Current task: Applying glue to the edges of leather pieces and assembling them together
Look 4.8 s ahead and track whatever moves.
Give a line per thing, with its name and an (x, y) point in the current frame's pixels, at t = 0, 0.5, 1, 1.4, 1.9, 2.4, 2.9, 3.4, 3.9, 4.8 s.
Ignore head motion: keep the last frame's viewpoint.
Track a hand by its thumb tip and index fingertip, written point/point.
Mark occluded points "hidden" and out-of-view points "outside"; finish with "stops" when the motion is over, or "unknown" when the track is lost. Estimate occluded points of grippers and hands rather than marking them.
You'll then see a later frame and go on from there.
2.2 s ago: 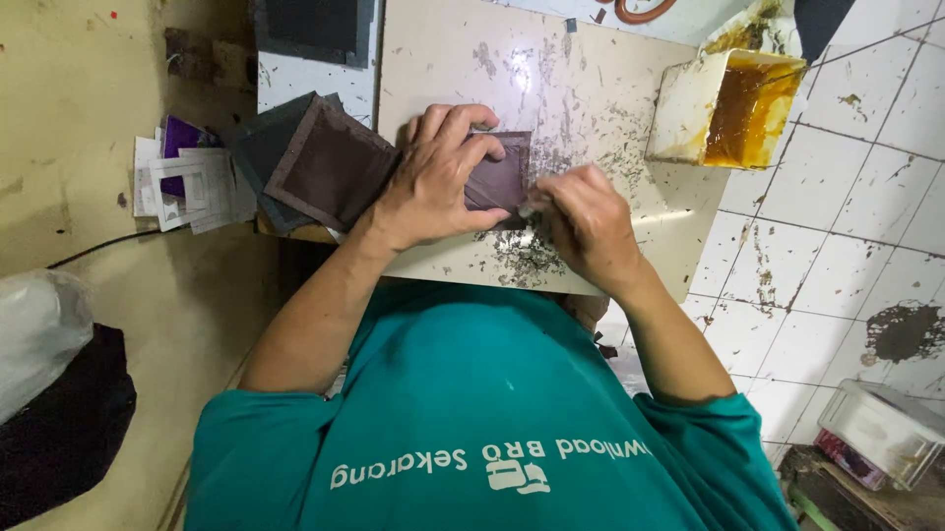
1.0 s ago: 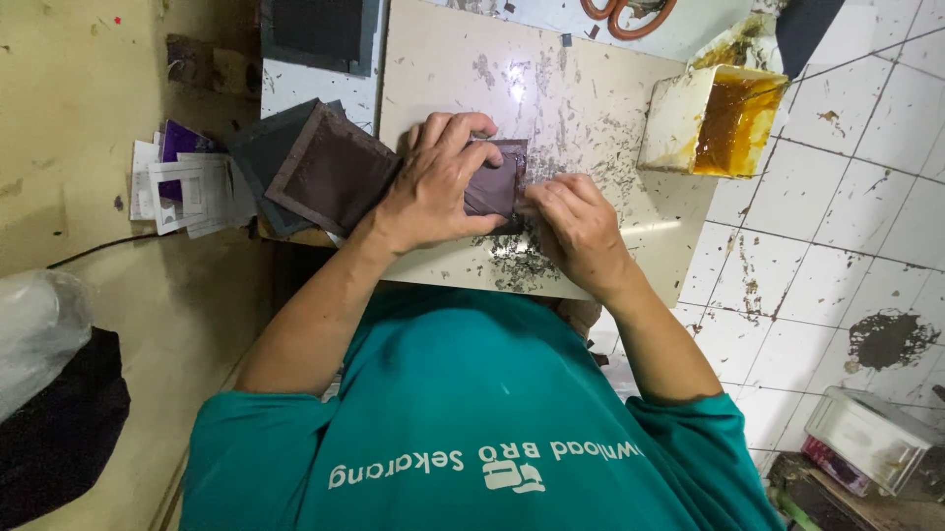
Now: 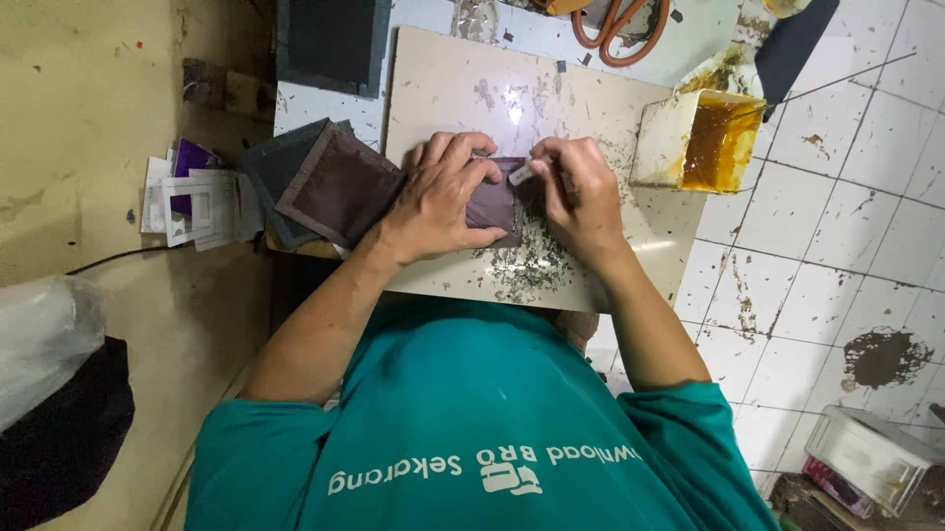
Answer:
small white glue applicator: (524, 173) (527, 200) (525, 225) (523, 225) (556, 211) (589, 197) (526, 198) (557, 193) (590, 188) (575, 189)
brown leather piece: (484, 201) (487, 199) (488, 194) (489, 194) (489, 195) (471, 214) (461, 183) (460, 185) (456, 172) hidden
left hand: (494, 237)/(493, 182) (495, 237)/(495, 182) (494, 233)/(494, 181) (501, 236)/(492, 180) (501, 235)/(492, 180) (473, 190)/(487, 150) (462, 159)/(466, 135) (474, 197)/(476, 130) (458, 147)/(457, 126) outside
right hand: (536, 158)/(535, 156) (534, 188)/(532, 184) (529, 221)/(527, 210) (531, 228)/(523, 212) (524, 236)/(515, 220) (605, 198)/(603, 188) (532, 198)/(525, 187) (510, 203)/(499, 198) (614, 189)/(609, 182) (592, 196)/(590, 184)

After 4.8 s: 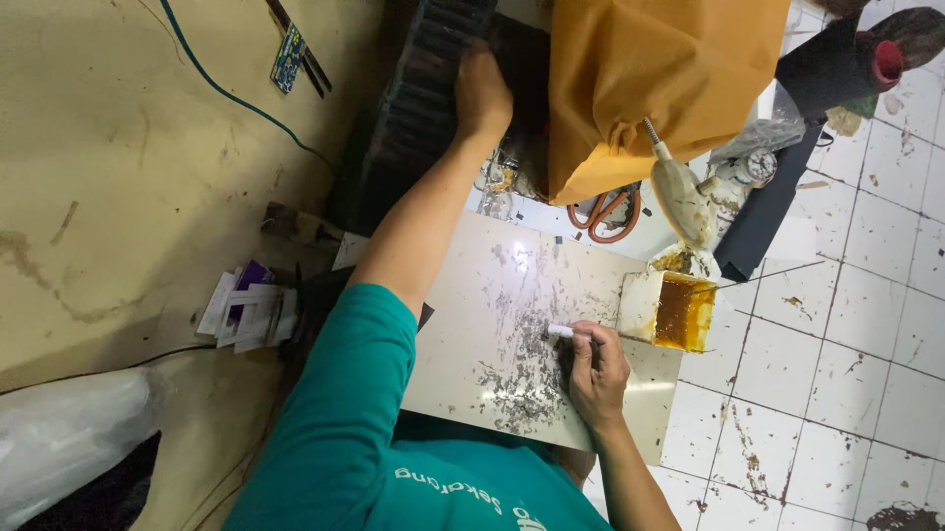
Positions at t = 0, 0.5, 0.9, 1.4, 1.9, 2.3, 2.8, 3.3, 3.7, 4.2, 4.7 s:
small white glue applicator: (564, 330) (561, 339) (733, 334) (695, 318) (719, 334) (632, 396) (529, 313) (523, 339) (522, 360) (516, 340) (515, 358)
brown leather piece: (424, 313) (424, 313) (424, 313) (406, 337) (459, 382) (496, 355) (494, 337) stops
left hand: (479, 76)/(489, 55) (334, 195)/(335, 173) (394, 324)/(355, 278) (390, 322)/(349, 282) (400, 319)/(407, 307) (499, 316)/(507, 299) (499, 363)/(497, 316) stops
right hand: (578, 338)/(577, 328) (580, 347)/(576, 338) (744, 337)/(751, 334) (696, 309)/(697, 306) (731, 319)/(727, 325) (645, 388)/(642, 380) (538, 307)/(535, 302) (528, 334)/(524, 329) (532, 360)/(529, 351) (517, 338)/(515, 327) (519, 364)/(514, 352)

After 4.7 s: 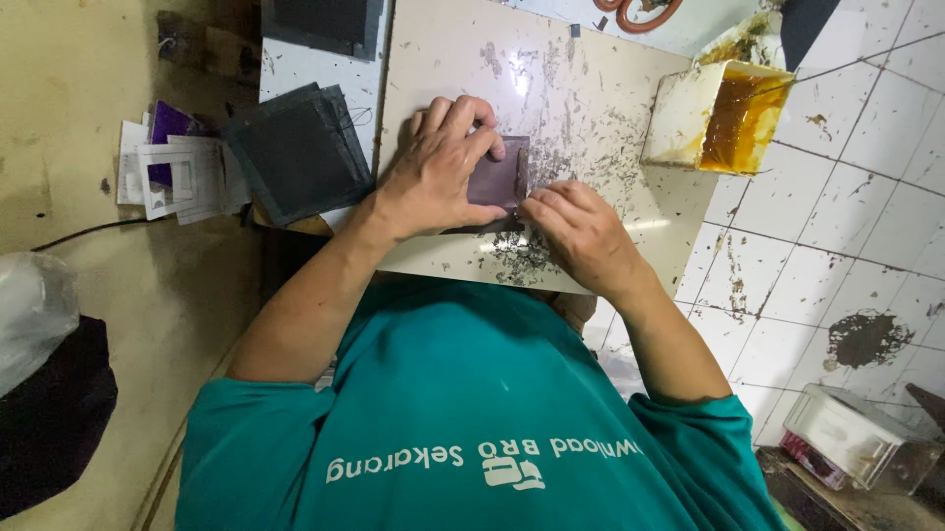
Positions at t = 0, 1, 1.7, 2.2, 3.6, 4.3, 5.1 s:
small white glue applicator: (523, 211) (528, 171) (529, 200) hidden (591, 167) (593, 165) (741, 176)
brown leather piece: (489, 181) (485, 184) (488, 183) (489, 182) outside hidden hidden
left hand: (501, 224)/(490, 155) (492, 219)/(488, 159) (497, 222)/(491, 157) (499, 222)/(491, 156) outside outside (317, 166)/(251, 98)
right hand: (528, 218)/(522, 204) (542, 159)/(538, 155) (542, 191)/(536, 188) (523, 222)/(515, 206) (615, 171)/(611, 158) (612, 171)/(609, 157) (777, 182)/(775, 184)

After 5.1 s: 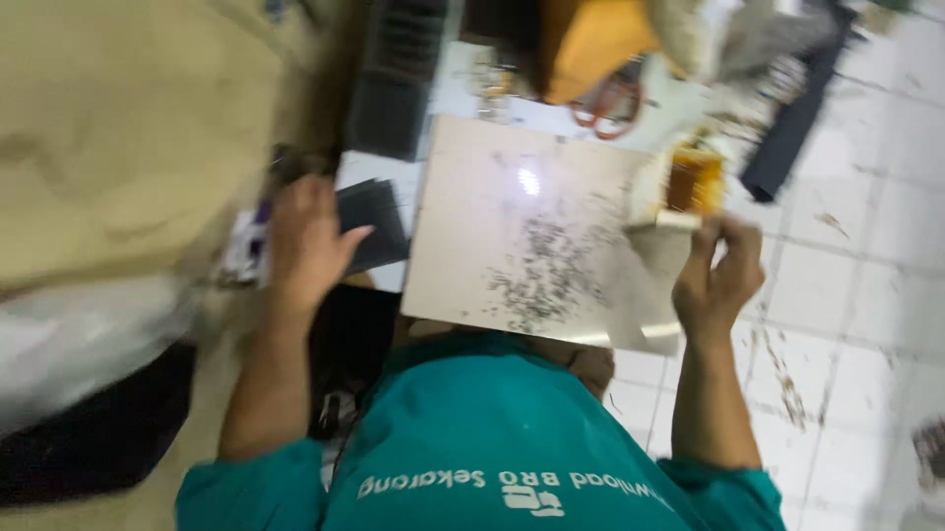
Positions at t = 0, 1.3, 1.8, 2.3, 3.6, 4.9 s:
small white glue applicator: (684, 221) (702, 202) (631, 238) (530, 206) (523, 226) (525, 206)
black leather piece: (366, 226) (489, 227) (493, 238) stops
left hand: (370, 232)/(331, 185) (474, 232)/(460, 199) (511, 262)/(503, 225) (509, 259)/(500, 217) (510, 263)/(498, 215) (504, 266)/(497, 218)
right hand: (711, 223)/(710, 225) (717, 185)/(709, 181) (648, 234)/(645, 226) (538, 198)/(535, 195) (524, 227)/(521, 222) (541, 195)/(535, 195)

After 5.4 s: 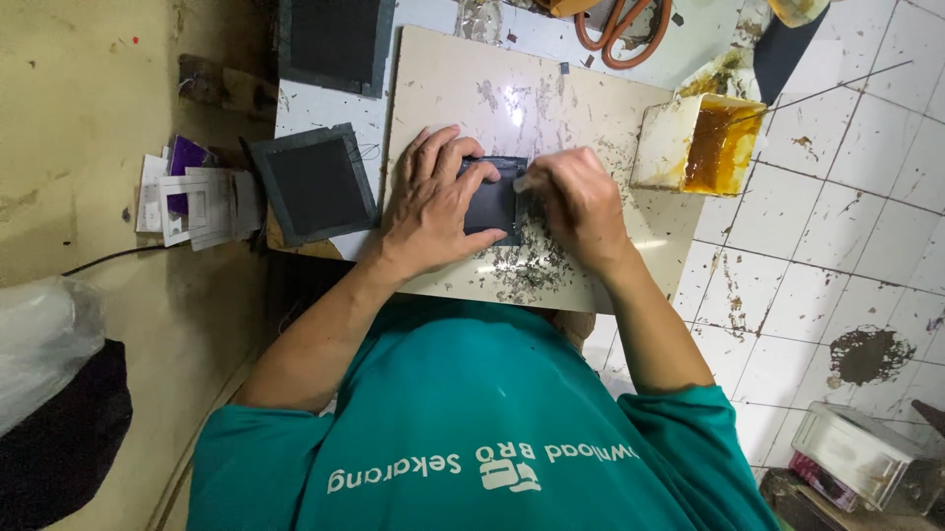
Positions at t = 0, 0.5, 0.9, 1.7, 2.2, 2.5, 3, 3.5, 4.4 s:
small white glue applicator: (527, 181) (523, 214) hidden hidden (582, 200) (586, 201) (575, 214) (578, 208) (585, 203)
black leather piece: (483, 201) (485, 199) (487, 197) (486, 198) (483, 204) (482, 209) (484, 210) (463, 89) hidden
left hand: (499, 236)/(492, 180) (499, 234)/(492, 180) (505, 234)/(492, 179) (505, 236)/(491, 180) (486, 222)/(485, 151) (484, 224)/(482, 148) (491, 215)/(483, 153) (436, 57)/(433, 42) outside
right hand: (536, 178)/(531, 174) (527, 211)/(522, 205) (522, 242)/(515, 230) (527, 235)/(524, 220) (601, 206)/(601, 200) (604, 207)/(604, 200) (592, 214)/(591, 204) (599, 206)/(597, 197) (602, 203)/(600, 190)

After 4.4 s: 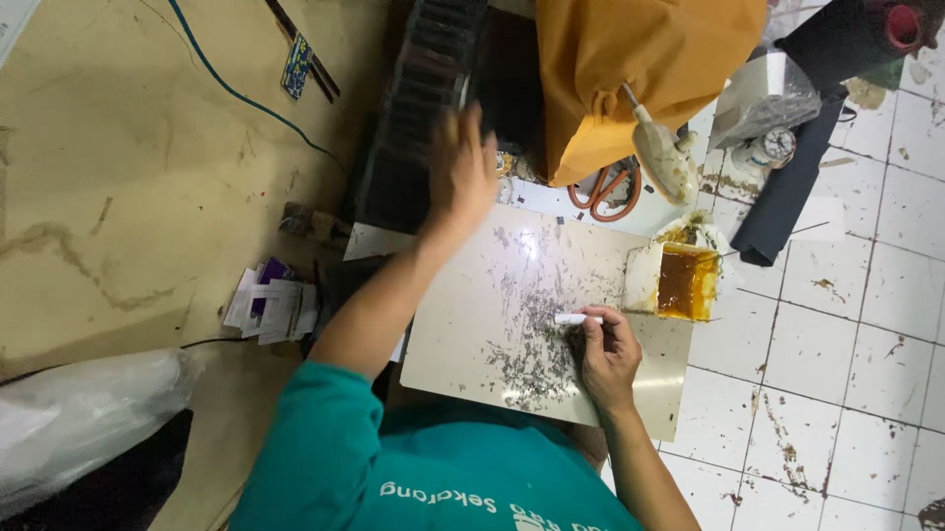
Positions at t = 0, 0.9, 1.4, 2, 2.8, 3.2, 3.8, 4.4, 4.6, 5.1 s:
small white glue applicator: (574, 319) (713, 325) (690, 287) (698, 299) (528, 289) (523, 312) (519, 339) (520, 290) (516, 291) (530, 290)
black leather piece: (354, 283) (364, 297) (465, 287) (486, 314) stops
left hand: (493, 134)/(477, 105) (355, 281)/(325, 262) (432, 299)/(419, 288) (477, 323)/(473, 285) (501, 330)/(504, 294) stops
right hand: (587, 319)/(586, 309) (737, 328)/(748, 327) (689, 280)/(693, 277) (704, 286)/(699, 279) (532, 286)/(532, 281) (526, 308)/(524, 303) (518, 345)/(518, 335) (522, 293)/(520, 287) (515, 292)/(516, 286) (542, 283)/(537, 279)

